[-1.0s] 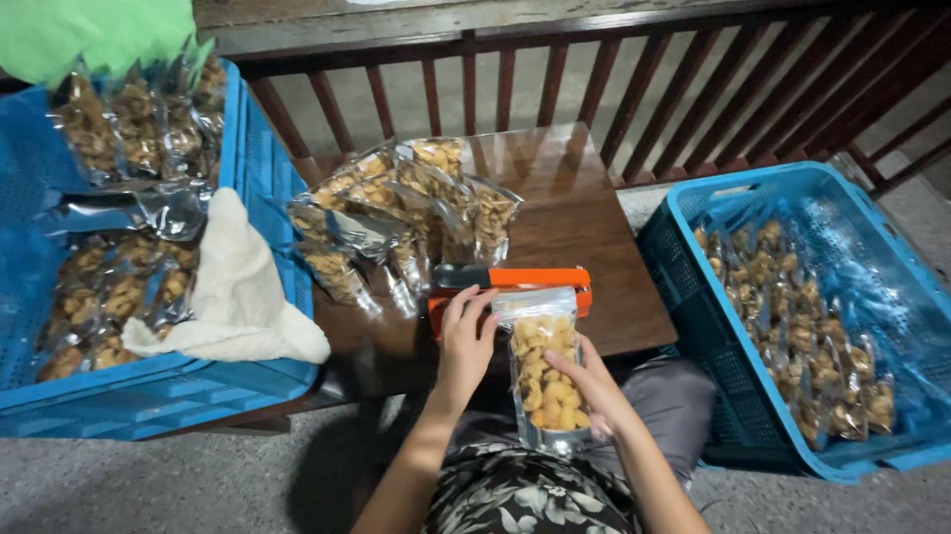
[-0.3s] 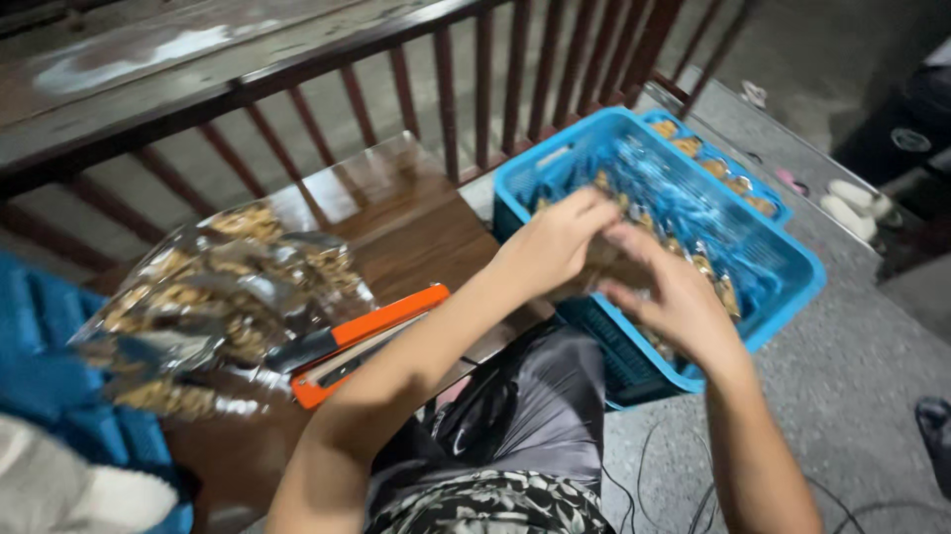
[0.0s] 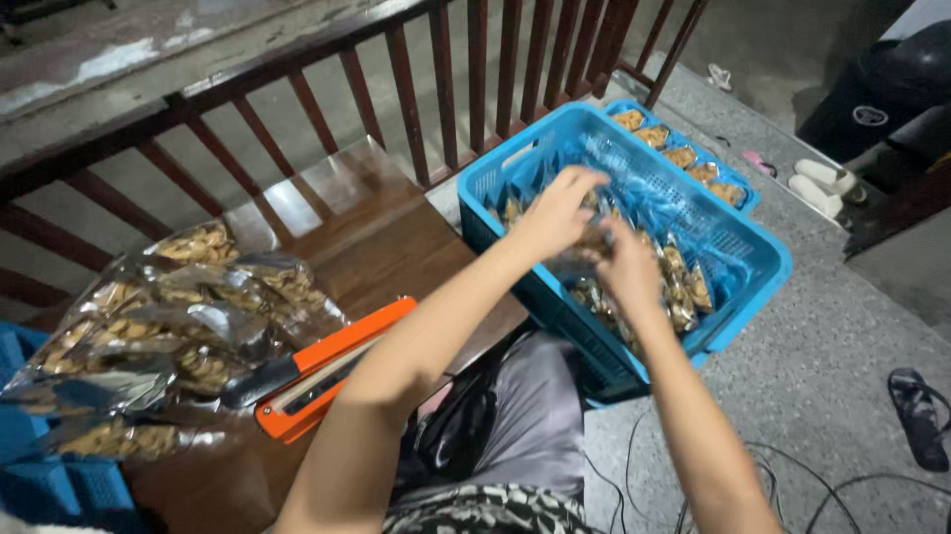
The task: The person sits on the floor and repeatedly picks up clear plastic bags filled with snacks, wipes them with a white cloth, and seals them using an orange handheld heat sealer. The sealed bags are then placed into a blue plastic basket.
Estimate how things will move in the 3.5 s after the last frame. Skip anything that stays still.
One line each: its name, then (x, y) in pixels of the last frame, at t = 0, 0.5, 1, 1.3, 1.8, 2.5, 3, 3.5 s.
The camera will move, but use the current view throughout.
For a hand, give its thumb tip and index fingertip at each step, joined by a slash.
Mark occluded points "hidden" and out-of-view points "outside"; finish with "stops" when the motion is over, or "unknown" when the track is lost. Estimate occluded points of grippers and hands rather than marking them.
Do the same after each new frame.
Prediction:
clear snack bag: (590, 237) (561, 260) hidden hidden hidden hidden hidden hidden
clear snack bag: hidden hidden hidden (222, 320) (175, 330) (364, 433) (351, 430) (355, 431)
left hand: (588, 212)/(608, 180) (443, 283)/(440, 259) (376, 301)/(376, 284) (261, 339)/(210, 329) (195, 334)/(173, 288) (253, 394)/(258, 386) (241, 406)/(247, 392) (246, 401)/(256, 393)
right hand: (579, 252)/(603, 222) (568, 271)/(579, 247) (524, 280)/(527, 277) (511, 255)/(512, 244) (290, 392)/(278, 317) (367, 418)/(366, 411) (348, 407)/(347, 400) (351, 407)/(353, 403)

